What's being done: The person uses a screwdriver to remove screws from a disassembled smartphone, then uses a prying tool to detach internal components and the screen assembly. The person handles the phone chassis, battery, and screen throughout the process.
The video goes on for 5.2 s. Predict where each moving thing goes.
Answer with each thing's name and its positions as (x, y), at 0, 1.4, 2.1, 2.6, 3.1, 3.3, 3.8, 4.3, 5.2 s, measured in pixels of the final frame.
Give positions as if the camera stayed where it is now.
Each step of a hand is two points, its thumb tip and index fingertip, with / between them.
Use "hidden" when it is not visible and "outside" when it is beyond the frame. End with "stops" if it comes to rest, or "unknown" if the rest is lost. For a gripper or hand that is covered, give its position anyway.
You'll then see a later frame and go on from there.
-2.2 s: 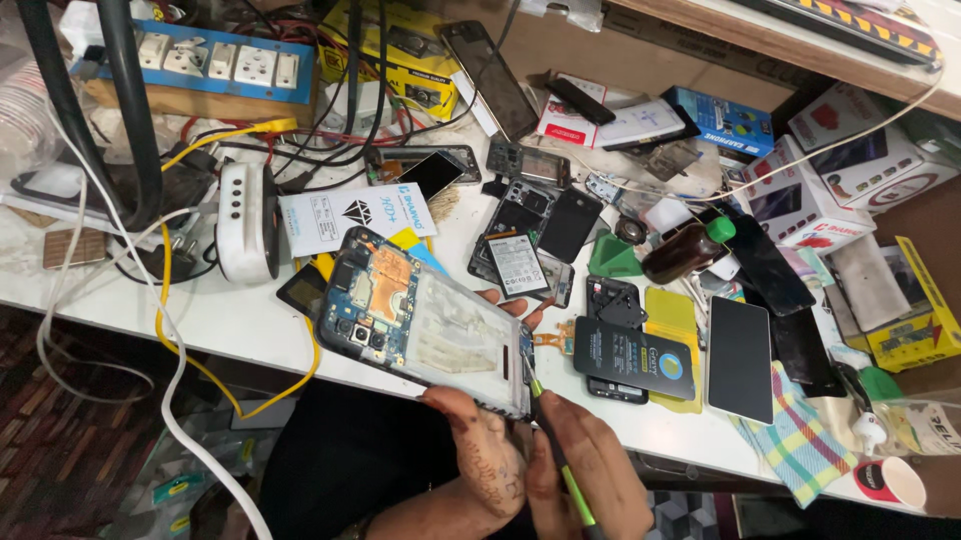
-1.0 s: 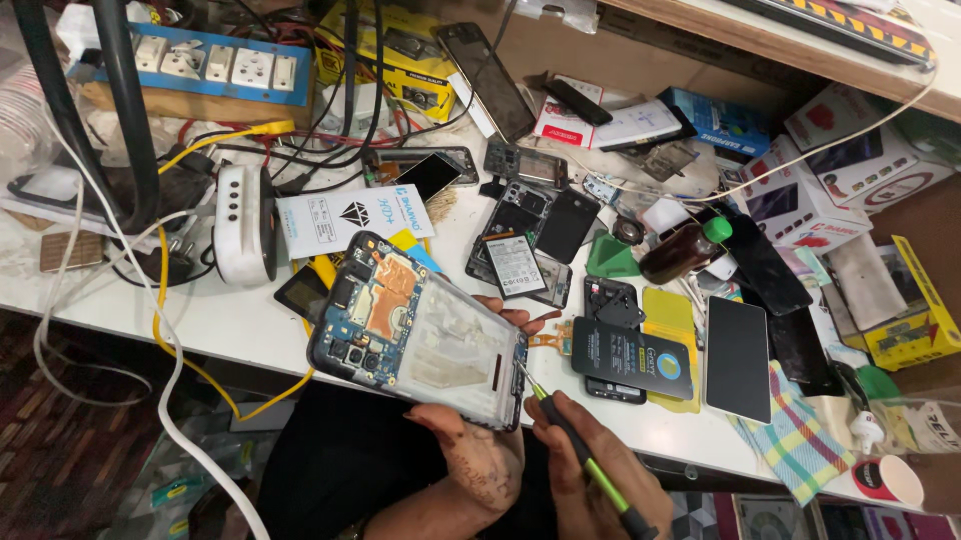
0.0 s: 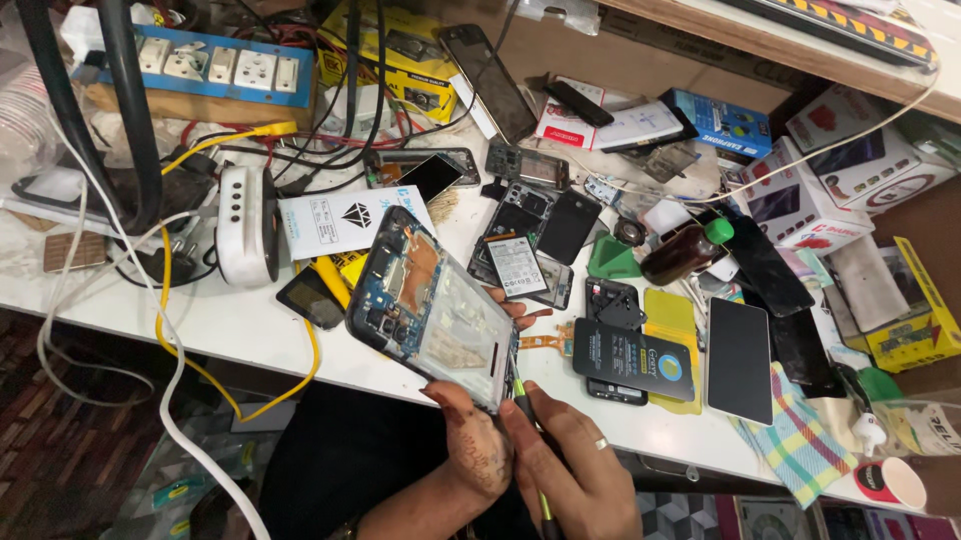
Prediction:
disassembled smartphone chassis: (432, 310) (413, 278) (407, 296) (403, 311) (409, 313) (413, 311) (425, 289) (480, 307) (475, 303)
green and black screwdriver: (533, 453) (542, 469) (548, 492) (530, 492) (537, 491) (535, 488) (537, 494) (574, 501) (569, 501)
left hand: (422, 396)/(482, 297) (388, 337)/(452, 266) (378, 362)/(470, 291) (392, 399)/(472, 309) (409, 410)/(465, 287) (410, 407)/(466, 288) (382, 324)/(449, 270) (412, 297)/(498, 277) (404, 301)/(493, 273)
right hand: (518, 441)/(511, 408) (529, 462)/(522, 434) (520, 446)/(528, 417) (510, 441)/(522, 408) (515, 447)/(527, 410) (514, 445)/(527, 409) (516, 453)/(522, 422) (541, 451)/(551, 437) (536, 453)/(545, 437)

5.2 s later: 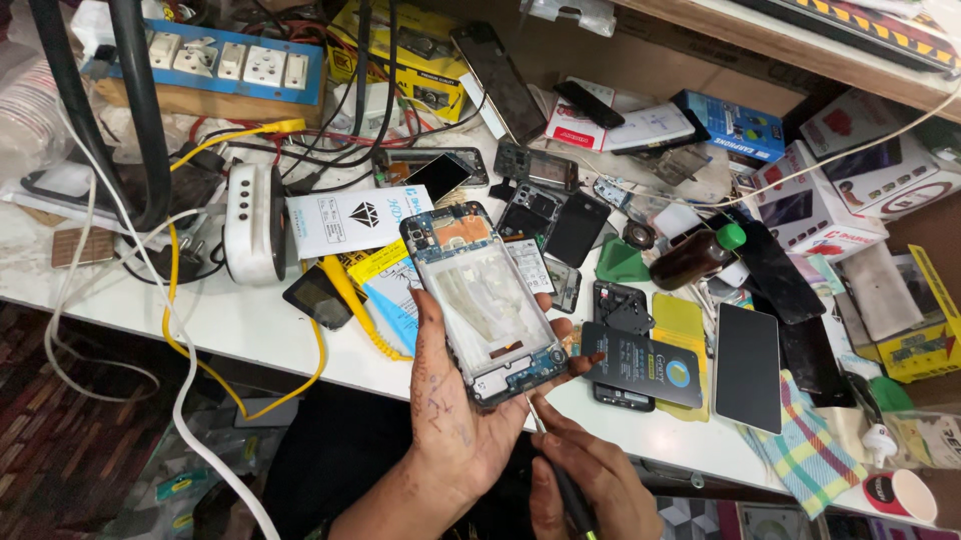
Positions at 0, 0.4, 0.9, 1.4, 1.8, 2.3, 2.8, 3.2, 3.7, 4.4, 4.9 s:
disassembled smartphone chassis: (482, 303) (481, 298) (491, 294) (494, 298) (508, 300) (536, 306) (551, 310) (577, 327) (599, 321) (559, 297) (551, 296)
green and black screwdriver: (575, 505) (607, 511) (655, 502) (681, 511) (654, 502) (659, 496) (674, 471) (682, 430) (663, 388) (678, 405) (677, 405)
left hand: (411, 300)/(501, 273) (412, 294)/(512, 272) (419, 295)/(530, 278) (415, 305)/(538, 283) (433, 316)/(552, 297) (452, 330)/(563, 312) (476, 337)/(575, 335) (500, 361)/(585, 345) (528, 361)/(591, 343) (488, 317)/(496, 370) (520, 337)/(570, 331)
right hand: (541, 455)/(551, 440) (551, 455)/(550, 435) (628, 469)/(619, 439) (641, 486)/(648, 441) (584, 503)/(600, 441) (580, 484)/(602, 434) (589, 476)/(603, 416) (611, 446)/(603, 406) (611, 413)/(597, 398) (612, 430)/(597, 386) (615, 431)/(592, 393)

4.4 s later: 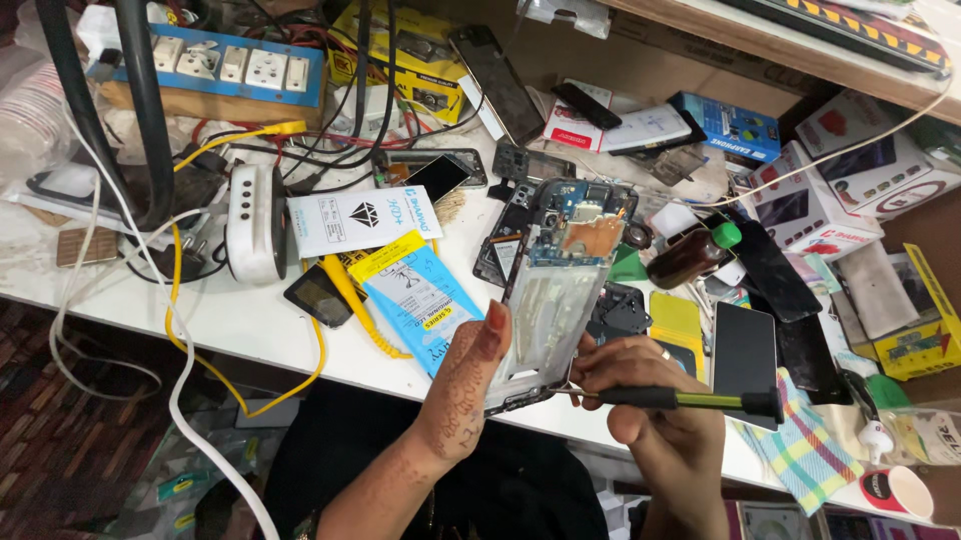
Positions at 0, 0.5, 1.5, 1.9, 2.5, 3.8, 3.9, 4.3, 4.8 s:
disassembled smartphone chassis: (556, 294) (547, 293) (460, 253) (435, 251) (424, 254) (437, 278) (444, 280) (460, 283) (470, 294)
green and black screwdriver: (673, 399) (671, 400) (539, 402) (522, 378) (522, 375) (625, 292) (603, 276) (590, 281) (590, 281)
left hand: (485, 314)/(494, 367) (517, 333)/(567, 328) (464, 292)/(493, 264) (425, 265)/(472, 254) (413, 267)/(460, 259) (431, 292)/(474, 286) (440, 295)/(476, 287) (442, 292)/(491, 288) (413, 283)/(496, 277)
right hand: (608, 424)/(593, 382) (610, 425)/(589, 389) (540, 400)/(508, 360) (534, 367)/(502, 337) (514, 407)/(517, 387) (620, 293)/(627, 286) (611, 285)/(613, 274) (641, 299)/(638, 285) (680, 385)/(699, 348)

